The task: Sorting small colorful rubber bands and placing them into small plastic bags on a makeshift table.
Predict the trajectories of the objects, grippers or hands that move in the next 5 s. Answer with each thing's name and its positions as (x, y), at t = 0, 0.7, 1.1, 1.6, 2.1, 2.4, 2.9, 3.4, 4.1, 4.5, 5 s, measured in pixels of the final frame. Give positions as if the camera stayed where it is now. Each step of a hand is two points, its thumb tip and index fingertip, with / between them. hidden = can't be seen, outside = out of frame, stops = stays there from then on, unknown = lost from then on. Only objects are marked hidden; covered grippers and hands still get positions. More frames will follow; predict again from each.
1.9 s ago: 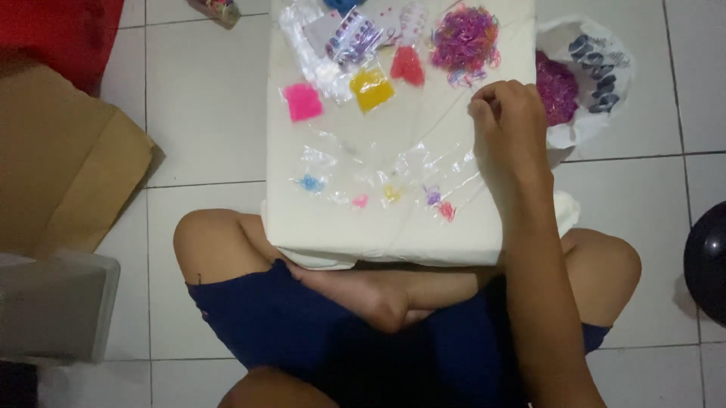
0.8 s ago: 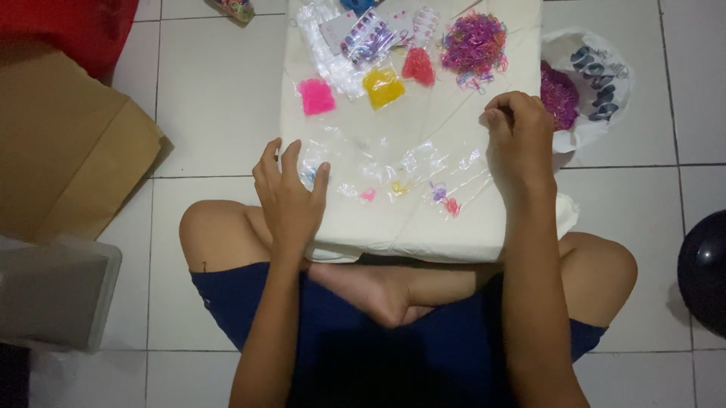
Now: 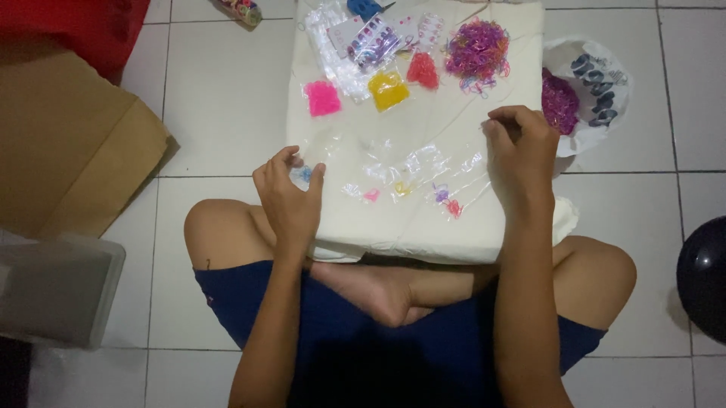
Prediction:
left hand: (321, 166)/(299, 152) (402, 192)/(383, 174) (442, 180)/(437, 161) (450, 166)/(448, 163) (435, 177)/(425, 177) (439, 178)/(429, 177) (442, 184)/(436, 183) (445, 187)/(436, 186) (435, 182)/(435, 175) (390, 173)/(375, 141) (328, 166)/(309, 137)
right hand: (493, 123)/(489, 114) (487, 152)/(484, 145) (465, 184)/(464, 170) (489, 169)/(490, 160) (478, 171)/(479, 165) (490, 168)/(496, 162) (481, 180)/(482, 178) (465, 194)/(467, 188) (473, 111)/(481, 105) (480, 122)/(475, 124) (463, 131)/(458, 130)

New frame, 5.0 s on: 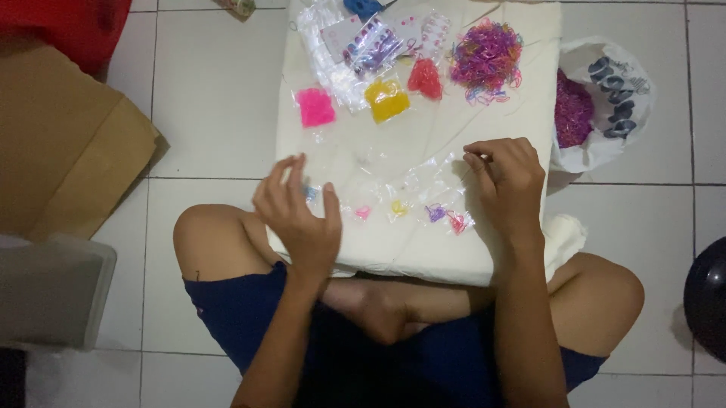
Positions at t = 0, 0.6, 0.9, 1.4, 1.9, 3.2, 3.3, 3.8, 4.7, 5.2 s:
small clear bag of blue rubber bands: (310, 187) (309, 193) (393, 207) (422, 211) (422, 209) (418, 220) (419, 220) (421, 225) (326, 185) (323, 180)
left hand: (325, 183)/(304, 154) (317, 186)/(299, 173) (399, 209)/(385, 192) (407, 211)/(398, 197) (406, 216)/(388, 193) (418, 233)/(404, 203) (418, 235)/(405, 206) (407, 221)/(408, 220) (311, 175)/(300, 159) (325, 172)/(302, 153)
right hand: (473, 146)/(469, 145) (471, 149)/(471, 145) (467, 167)/(473, 163) (461, 201)/(459, 198) (458, 202)/(457, 197) (448, 212)/(441, 209) (449, 211)/(442, 201) (453, 204)/(453, 203) (480, 107)/(485, 98) (488, 107)/(482, 107)

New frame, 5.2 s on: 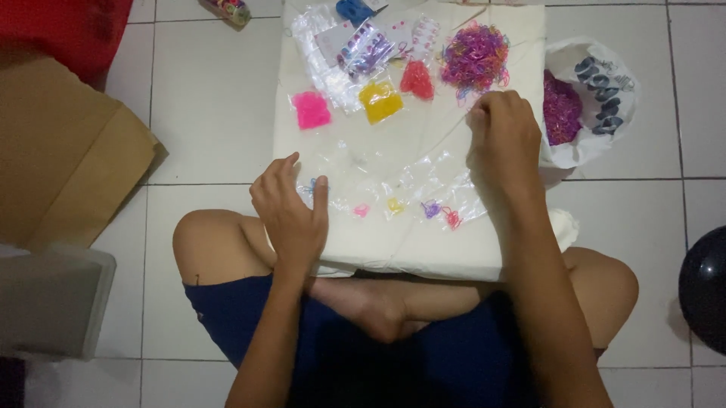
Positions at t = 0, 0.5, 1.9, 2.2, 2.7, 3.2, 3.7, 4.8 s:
small clear bag of red rubber bands: (458, 209) (458, 209) (458, 209) (458, 209) (458, 209) (458, 209) (458, 209) (474, 205)
left hand: (323, 174)/(299, 156) (365, 203)/(338, 175) (426, 213)/(423, 197) (424, 212)/(423, 200) (431, 216)/(417, 187) (424, 210)/(425, 181) (403, 212)/(415, 182) (448, 224)/(446, 187)
right hand: (481, 109)/(474, 109) (478, 144)/(473, 141) (462, 202)/(462, 200) (458, 217)/(456, 209) (459, 193)/(459, 195) (488, 135)/(504, 115) (486, 107)/(492, 105) (506, 194)/(510, 188)

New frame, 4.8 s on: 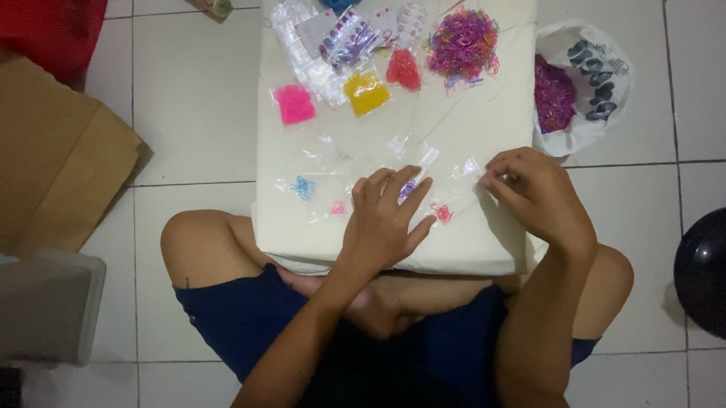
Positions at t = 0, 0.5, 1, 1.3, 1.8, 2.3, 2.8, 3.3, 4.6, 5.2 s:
small clear bag of red rubber bands: (454, 196) (447, 205) (430, 210) (431, 211) (430, 212) (427, 217) (426, 216) (432, 212) (452, 213) (452, 213)
left hand: (430, 217)/(426, 180) (437, 217)/(427, 180) (418, 209)/(414, 198) (418, 209)/(414, 198) (416, 208)/(412, 199) (418, 211)/(416, 204) (418, 212)/(417, 202) (420, 216)/(419, 201) (432, 222)/(432, 214) (431, 229)/(430, 222)
right hand: (486, 184)/(490, 178) (468, 190)/(468, 187) (461, 187)/(460, 187) (463, 188)/(461, 188) (461, 189)/(460, 189) (462, 204)/(457, 202) (458, 198)/(448, 197) (460, 193)/(453, 191) (471, 166)/(470, 153) (445, 205)/(463, 176)

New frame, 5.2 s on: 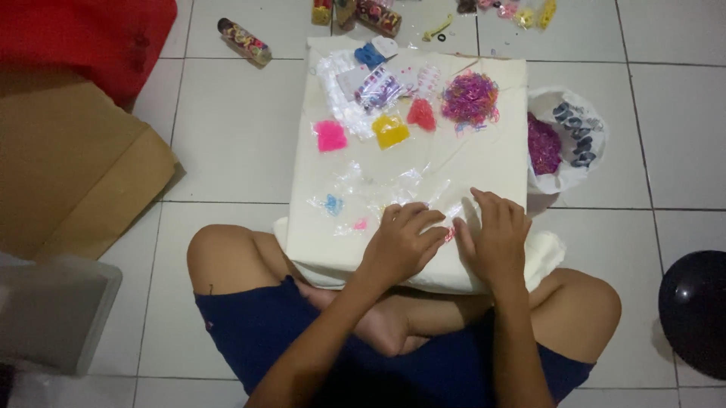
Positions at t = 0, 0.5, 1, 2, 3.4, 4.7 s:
left hand: (444, 236)/(443, 230) (446, 252)/(446, 241) (451, 260)/(451, 251) (455, 256)/(456, 245) (451, 249)/(449, 237) (449, 242)/(449, 235)
right hand: (456, 217)/(471, 192) (469, 222)/(490, 221) (476, 227)/(507, 210) (482, 225)/(499, 225) (479, 220)/(502, 200) (482, 151)/(479, 148)

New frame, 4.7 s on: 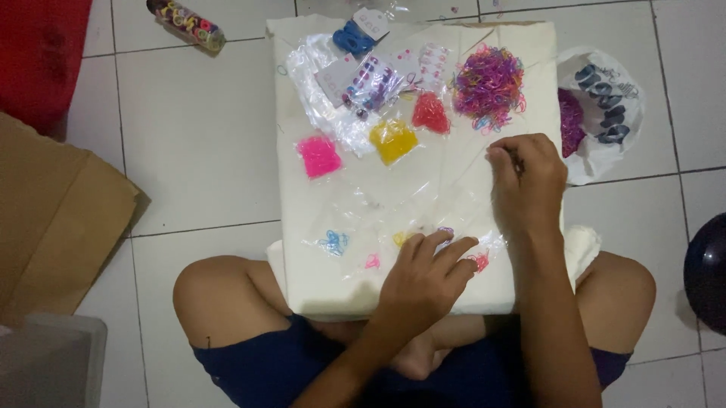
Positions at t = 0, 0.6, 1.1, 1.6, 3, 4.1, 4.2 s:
left hand: (465, 270)/(465, 262) (472, 269)/(472, 262) (473, 269)/(476, 262) (474, 271)/(475, 264) (470, 272)/(473, 265) (467, 266)/(460, 232) (467, 267)/(457, 231)
right hand: (495, 154)/(492, 151) (488, 139)/(489, 132) (505, 151)/(502, 149) (498, 152)/(501, 137) (506, 148)/(506, 141) (510, 152)/(511, 141) (505, 154)/(511, 145)

